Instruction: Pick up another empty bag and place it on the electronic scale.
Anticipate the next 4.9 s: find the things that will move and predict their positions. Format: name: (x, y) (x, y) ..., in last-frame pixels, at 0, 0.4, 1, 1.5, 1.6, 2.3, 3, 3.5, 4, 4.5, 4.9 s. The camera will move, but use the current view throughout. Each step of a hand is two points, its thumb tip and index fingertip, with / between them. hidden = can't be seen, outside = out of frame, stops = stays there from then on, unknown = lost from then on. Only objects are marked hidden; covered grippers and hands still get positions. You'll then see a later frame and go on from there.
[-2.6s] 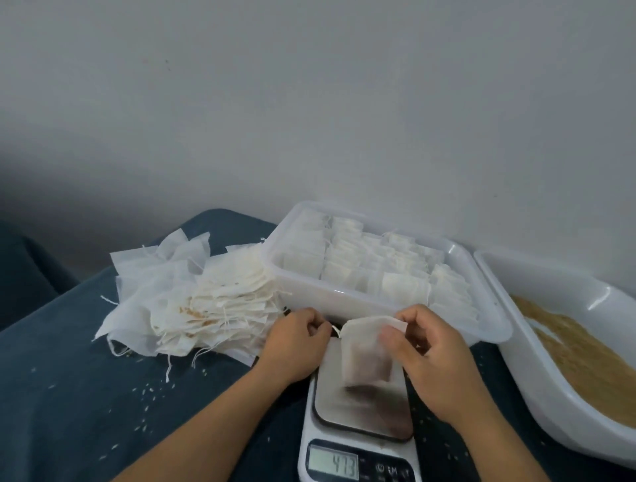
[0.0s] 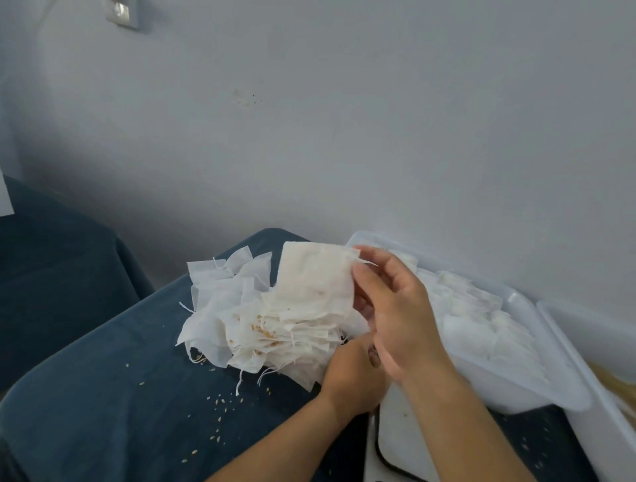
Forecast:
white drawstring bag: (316, 275) (424, 369) (445, 384) (458, 404) (457, 407) (454, 395) (443, 391) (438, 401) (441, 408) (458, 401) (458, 410)
left hand: (383, 360)/(383, 364) (392, 318)/(422, 340) (476, 405)/(473, 391) (450, 385)/(463, 387) (457, 384)/(464, 385) (457, 388)/(460, 381) (430, 368)/(435, 364) (434, 375)/(438, 366) (462, 380)/(454, 367) (483, 446)/(496, 426) (465, 449)/(473, 432)
right hand: (353, 263)/(350, 251) (465, 363)/(466, 353) (471, 371)/(475, 370) (470, 371)/(477, 366) (468, 371)/(475, 365) (455, 377)/(463, 366) (458, 384)/(464, 372) (443, 407)/(442, 388) (451, 400)/(441, 390) (477, 402)/(465, 378) (471, 412)/(457, 431)

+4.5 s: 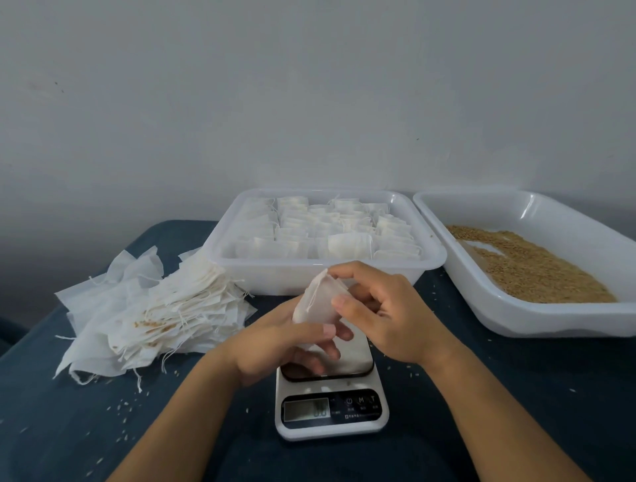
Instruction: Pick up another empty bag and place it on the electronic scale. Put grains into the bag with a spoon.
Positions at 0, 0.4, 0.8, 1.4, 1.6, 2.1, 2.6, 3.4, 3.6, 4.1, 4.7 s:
white drawstring bag: (319, 301) (320, 309) (338, 311) (354, 298) (353, 294) (361, 303) (364, 306) (367, 307) (364, 302) (330, 278) (295, 291)
clear plastic scoop: hidden hidden hidden hidden hidden (481, 255) (548, 262) (480, 261) (476, 238) (438, 195) (376, 265)
left hand: (339, 327)/(354, 306) (331, 336)/(345, 320) (362, 345)/(372, 336) (382, 317)/(377, 303) (374, 309)/(365, 297) (374, 315)/(371, 304) (379, 319)/(375, 306) (385, 320)/(383, 307) (383, 314)/(383, 298) (354, 288)/(349, 276) (312, 299)/(306, 291)
right hand: (335, 295)/(323, 280) (326, 305)/(318, 325) (330, 304)/(345, 331) (381, 253)/(365, 271) (472, 207)/(469, 205) (492, 274)/(495, 277) (573, 261)/(597, 239) (480, 266)/(492, 270) (483, 247)/(485, 256) (457, 214)/(451, 214) (426, 275)/(403, 243)

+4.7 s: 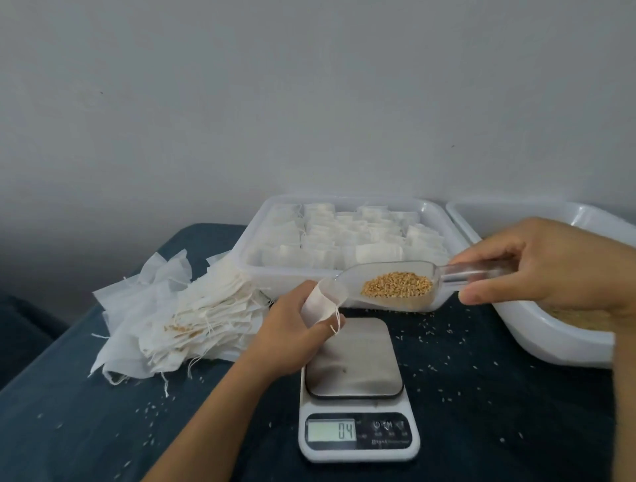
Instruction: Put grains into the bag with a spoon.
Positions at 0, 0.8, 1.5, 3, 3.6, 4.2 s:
white drawstring bag: (322, 304) (331, 317) (333, 318) (329, 315) (323, 307) (309, 295)
clear plastic scoop: (412, 284) (404, 298) (400, 299) (398, 285) (394, 288) (517, 232)
left hand: (339, 314)/(334, 305) (343, 336)/(338, 319) (342, 334)/(337, 317) (345, 326)/(334, 319) (343, 316)/(335, 309) (333, 296)/(336, 288)
right hand: (469, 299)/(443, 262) (447, 314)/(427, 277) (428, 317)/(420, 276) (441, 302)/(424, 267) (446, 314)/(427, 277) (532, 251)/(551, 269)

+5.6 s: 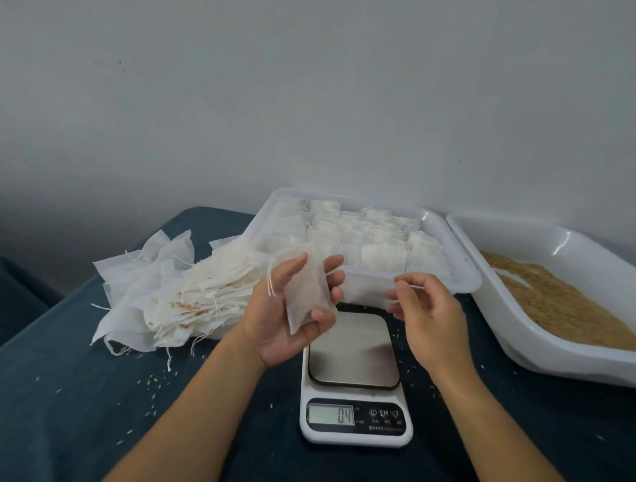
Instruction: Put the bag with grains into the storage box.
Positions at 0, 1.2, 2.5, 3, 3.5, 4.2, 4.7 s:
white drawstring bag: (305, 290) (361, 311) (353, 331) stops
left hand: (319, 262)/(347, 264) (345, 294)/(343, 300) (310, 300)/(316, 302) (309, 299)/(315, 302) (311, 298)/(314, 300) (302, 292)/(308, 291) (304, 285)/(308, 286)
right hand: (398, 282)/(392, 281) (381, 297)/(377, 296) (386, 314)/(381, 315) (378, 292)/(363, 306) (391, 294)/(379, 309) (389, 296)/(376, 305) (384, 294)/(370, 301)

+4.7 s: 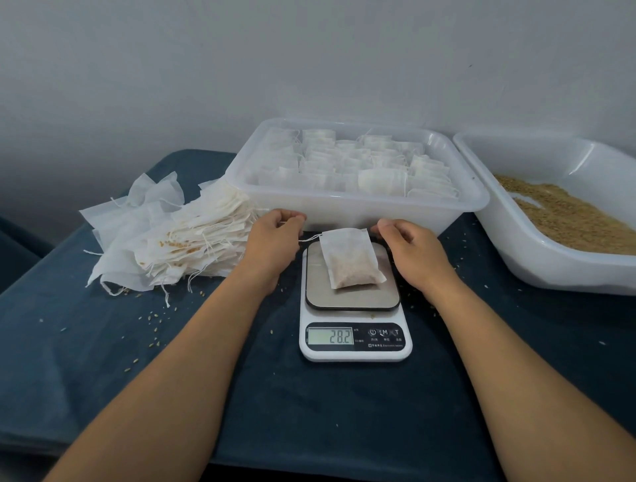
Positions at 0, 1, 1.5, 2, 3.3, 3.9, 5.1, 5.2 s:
white drawstring bag: (351, 258) (351, 258) (351, 258) (352, 225) (493, 117) (525, 126) (522, 130) (529, 134)
left hand: (298, 218)/(303, 218) (279, 189)/(290, 202) (280, 190)/(291, 204) (315, 184)/(316, 183) (488, 130)/(498, 127) (522, 147)/(524, 133) (536, 154)/(530, 145) (529, 154)/(522, 142)
right hand: (383, 221)/(369, 230) (377, 221)/(364, 236) (370, 223)/(363, 244) (375, 202)/(375, 205) (518, 113)/(510, 123) (553, 126)/(544, 149) (565, 108)/(559, 113) (565, 103)/(565, 103)

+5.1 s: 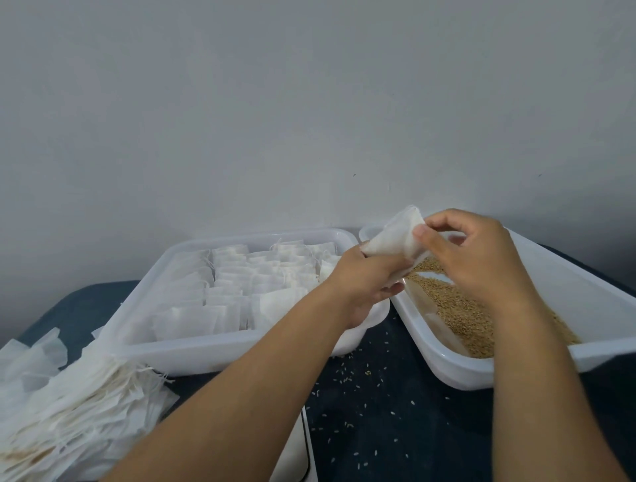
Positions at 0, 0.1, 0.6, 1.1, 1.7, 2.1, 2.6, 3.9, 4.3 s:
white drawstring bag: (396, 240) (400, 245) (304, 305) (255, 332) (260, 405) stops
left hand: (411, 262)/(406, 251) (403, 266)/(398, 251) (294, 294)/(294, 306) (232, 318)/(238, 330) (225, 397)/(215, 363) (217, 403)/(224, 381) (181, 394)/(189, 406) (186, 398)/(196, 402) (184, 396)/(194, 401)
right hand: (418, 224)/(416, 227) (413, 224)/(413, 223) (305, 289)/(300, 264) (264, 316)/(270, 317) (264, 384)/(262, 385) (276, 373)/(274, 362) (315, 362)/(309, 372) (313, 365)/(306, 375) (252, 368)/(244, 366)

